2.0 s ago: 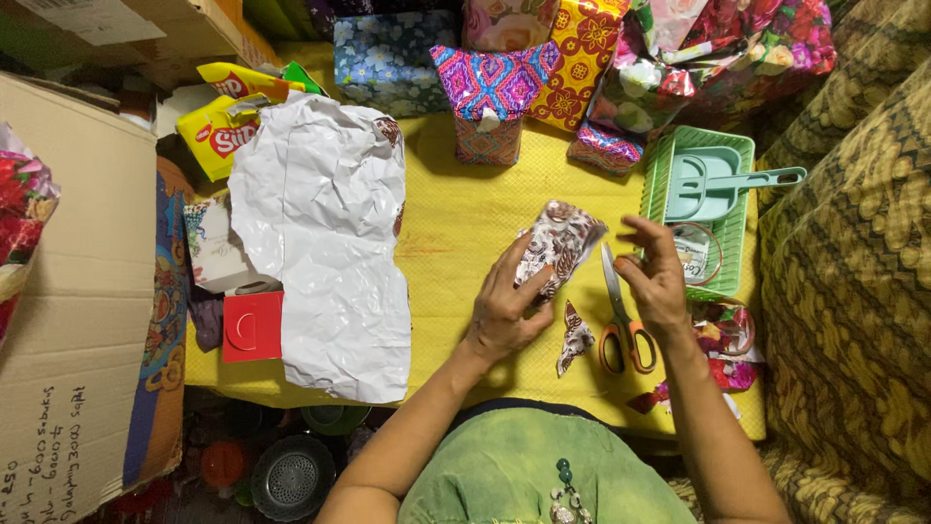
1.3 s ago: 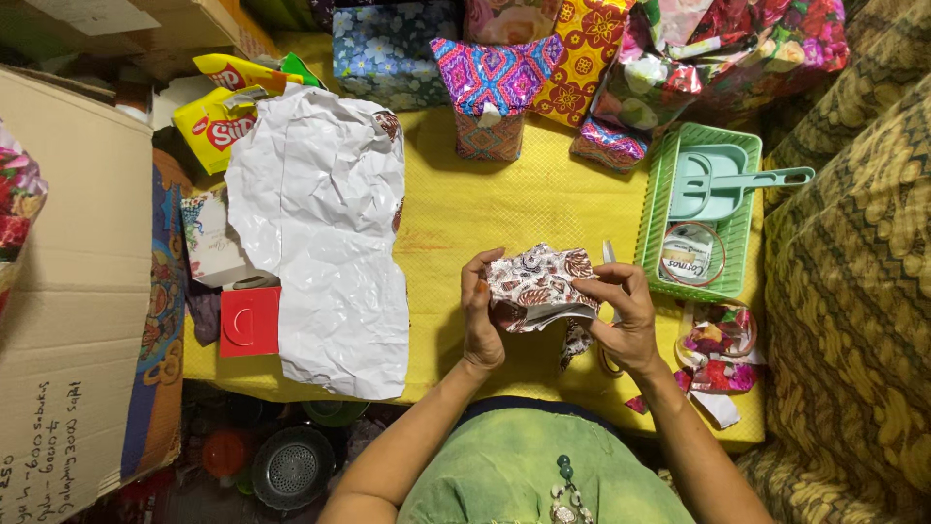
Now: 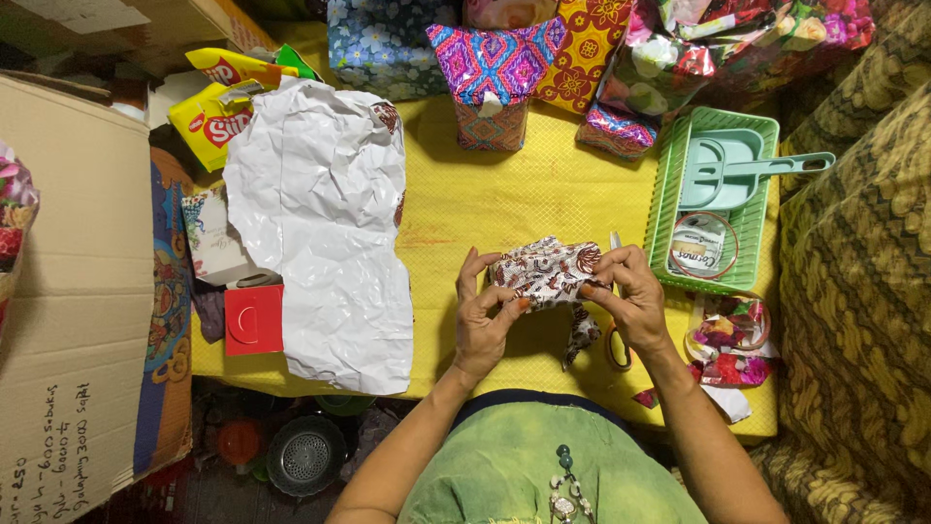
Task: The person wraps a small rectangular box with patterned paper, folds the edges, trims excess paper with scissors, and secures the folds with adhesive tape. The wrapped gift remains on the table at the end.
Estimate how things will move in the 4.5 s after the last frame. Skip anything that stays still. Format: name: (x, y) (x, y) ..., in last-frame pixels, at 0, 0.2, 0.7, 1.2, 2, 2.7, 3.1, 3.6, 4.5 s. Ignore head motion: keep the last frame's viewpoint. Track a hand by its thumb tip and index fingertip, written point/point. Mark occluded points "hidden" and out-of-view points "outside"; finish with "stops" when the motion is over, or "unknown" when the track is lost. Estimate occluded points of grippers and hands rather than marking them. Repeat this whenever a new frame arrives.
small box wrapped in brown-and-white patterned paper: (545, 274) (548, 275) (549, 277) (546, 275) (548, 268) (565, 266) (570, 278) stops
left hand: (529, 304)/(521, 306) (527, 297)/(519, 306) (521, 291)/(498, 302) (518, 287)/(510, 252) (568, 300)/(566, 248) (550, 266)/(554, 231) (647, 220)/(650, 199) (661, 243)/(654, 243) (693, 235)/(677, 232)
right hand: (585, 292)/(598, 289) (582, 287)/(599, 290) (591, 278)/(613, 286) (591, 272)/(594, 251) (600, 269)/(587, 236) (693, 254)/(699, 228) (702, 254)/(711, 241) (706, 254)/(709, 253) (716, 243)/(739, 246)

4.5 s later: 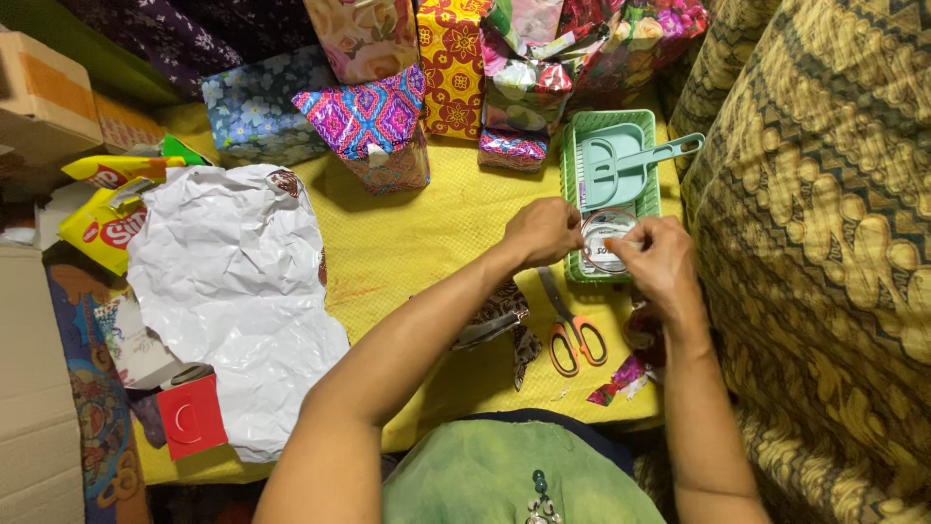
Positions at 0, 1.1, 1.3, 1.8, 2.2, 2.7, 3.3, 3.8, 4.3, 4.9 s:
strip of clear adhesive tape: (588, 230) (532, 242) (529, 260) (481, 303) (482, 341) (496, 345) (495, 339) (510, 333) (547, 332) (516, 369)
left hand: (584, 245)/(571, 242) (526, 240)/(505, 243) (522, 255)/(499, 258) (466, 300)/(441, 301) (457, 354)/(447, 338) (464, 354)/(465, 343) (469, 352)/(484, 353) (479, 341)/(495, 326) (464, 359)/(463, 305) (435, 373)/(430, 326)
right hand: (608, 246)/(629, 245) (595, 241)/(596, 231) (530, 291)/(537, 264) (491, 309)/(490, 315) (507, 345)/(479, 333) (527, 347)/(508, 315) (519, 356)/(499, 327) (528, 343)/(527, 344) (569, 332)/(569, 331) (525, 384)/(531, 381)

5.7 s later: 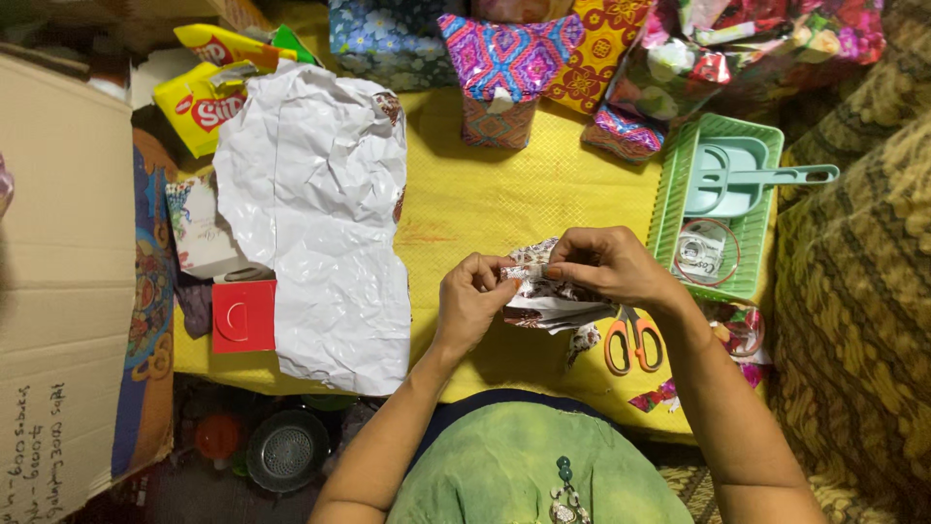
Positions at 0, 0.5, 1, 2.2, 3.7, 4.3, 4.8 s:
small box wrapped in brown-and-white patterned paper: (550, 288) (548, 280) (527, 274) (522, 274) (538, 282) (553, 285) (567, 285)
strip of clear adhesive tape: (529, 271) (513, 259) (504, 260) (513, 267) hidden hidden hidden
left hand: (515, 281)/(493, 289) (506, 280)/(492, 264) (501, 282)/(481, 268) (504, 282)/(508, 258) (518, 277)/(509, 271) (528, 290)/(512, 274) (534, 340)/(537, 285)
right hand: (553, 271)/(556, 269) (525, 251)/(517, 248) (515, 258)/(516, 246) (532, 288)/(520, 258) (574, 312)/(523, 297) (608, 312)/(585, 289) (610, 330)/(592, 296)

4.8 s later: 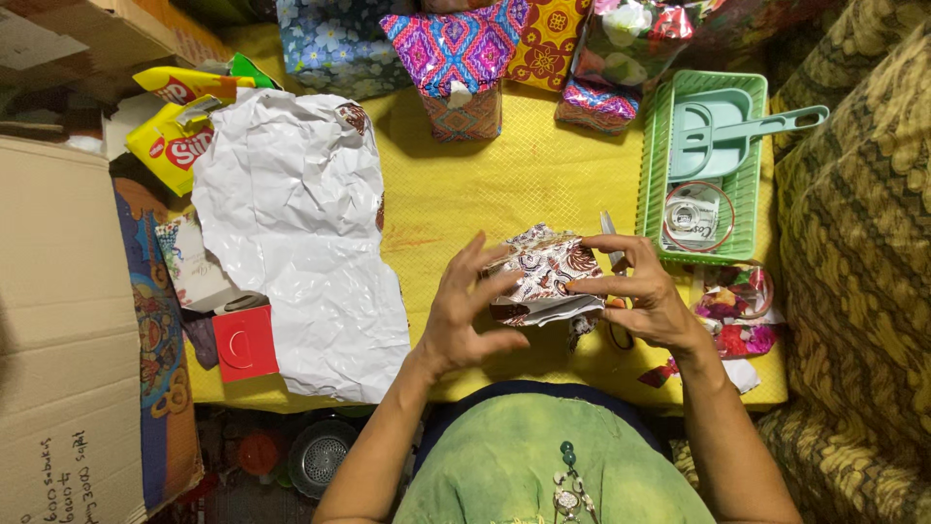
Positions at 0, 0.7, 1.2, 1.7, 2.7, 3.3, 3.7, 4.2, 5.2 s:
small box wrapped in brown-and-white patterned paper: (544, 277) (538, 269) (538, 269) (534, 269) (520, 259) (542, 263) (530, 261) stops
left hand: (520, 334)/(517, 279) (516, 296)/(501, 303) (509, 290)/(490, 289) (500, 293)/(468, 249) (509, 271)/(487, 214) (510, 307)/(492, 217) (495, 252)/(496, 216) (496, 253)/(509, 235) (520, 290)/(514, 232)
right hand: (602, 316)/(577, 284) (569, 277)/(585, 273) (574, 260)/(594, 256) (579, 261)/(588, 226) (561, 268)/(571, 248) (582, 272)/(590, 217) (573, 259)/(566, 257) (560, 256)/(555, 239) (565, 250)/(554, 234)

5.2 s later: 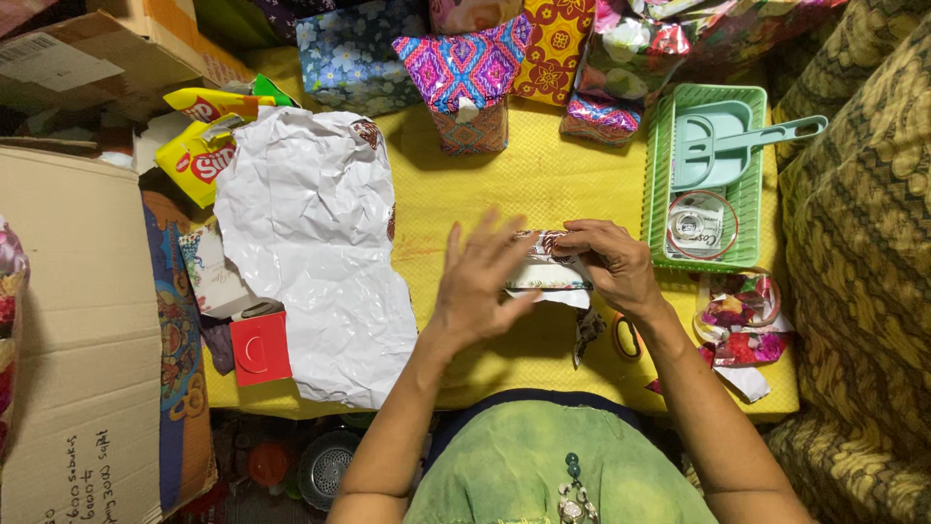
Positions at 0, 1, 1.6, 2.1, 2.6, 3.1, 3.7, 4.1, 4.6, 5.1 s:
left hand: (530, 297)/(523, 240) (539, 284)/(535, 276) (539, 286)/(535, 279) (539, 286)/(535, 277) (535, 291)/(530, 285) (537, 291)/(530, 285) (535, 296)/(530, 286) (521, 259)/(509, 209) (577, 227)/(580, 223) (579, 228)/(591, 228)
right hand: (574, 258)/(562, 243) (590, 300)/(618, 256) (605, 287)/(615, 256) (596, 234)/(606, 238) (604, 290)/(583, 273) (602, 257)/(603, 241) (570, 259)/(574, 222) (619, 241)/(591, 212) (591, 262)/(589, 225) (586, 256)/(585, 230)

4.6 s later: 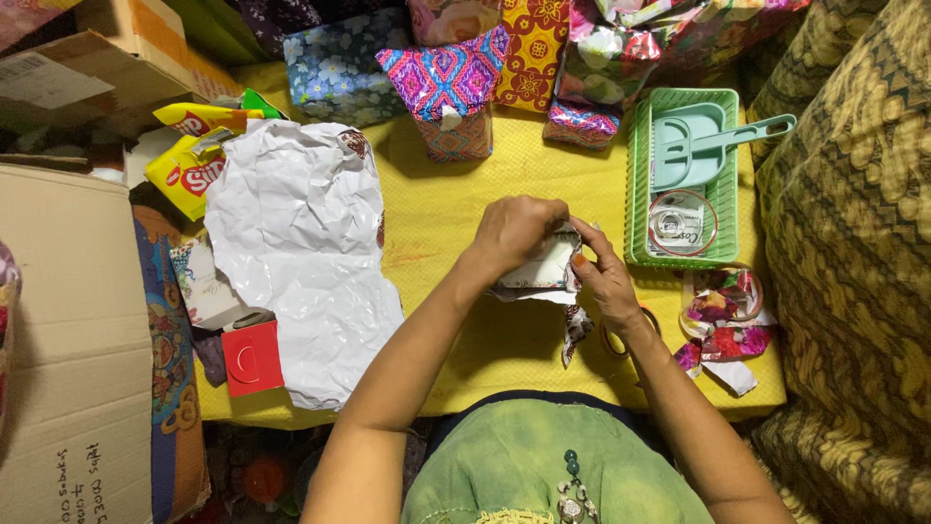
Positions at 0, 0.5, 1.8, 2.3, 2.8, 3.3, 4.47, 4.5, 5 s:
left hand: (557, 226)/(560, 222) (560, 227)/(571, 227) (559, 271)/(548, 260) (495, 289)/(443, 235) (485, 270)/(468, 235) (494, 273)/(500, 242) (493, 249)/(511, 239) (492, 250)/(511, 241) (479, 260)/(505, 249)
right hand: (572, 260)/(569, 223) (568, 254)/(566, 229) (572, 265)/(569, 226) (567, 266)/(570, 224) (559, 265)/(562, 224) (560, 266)/(563, 223) (566, 271)/(555, 241) (567, 271)/(555, 246) (567, 268)/(555, 261)

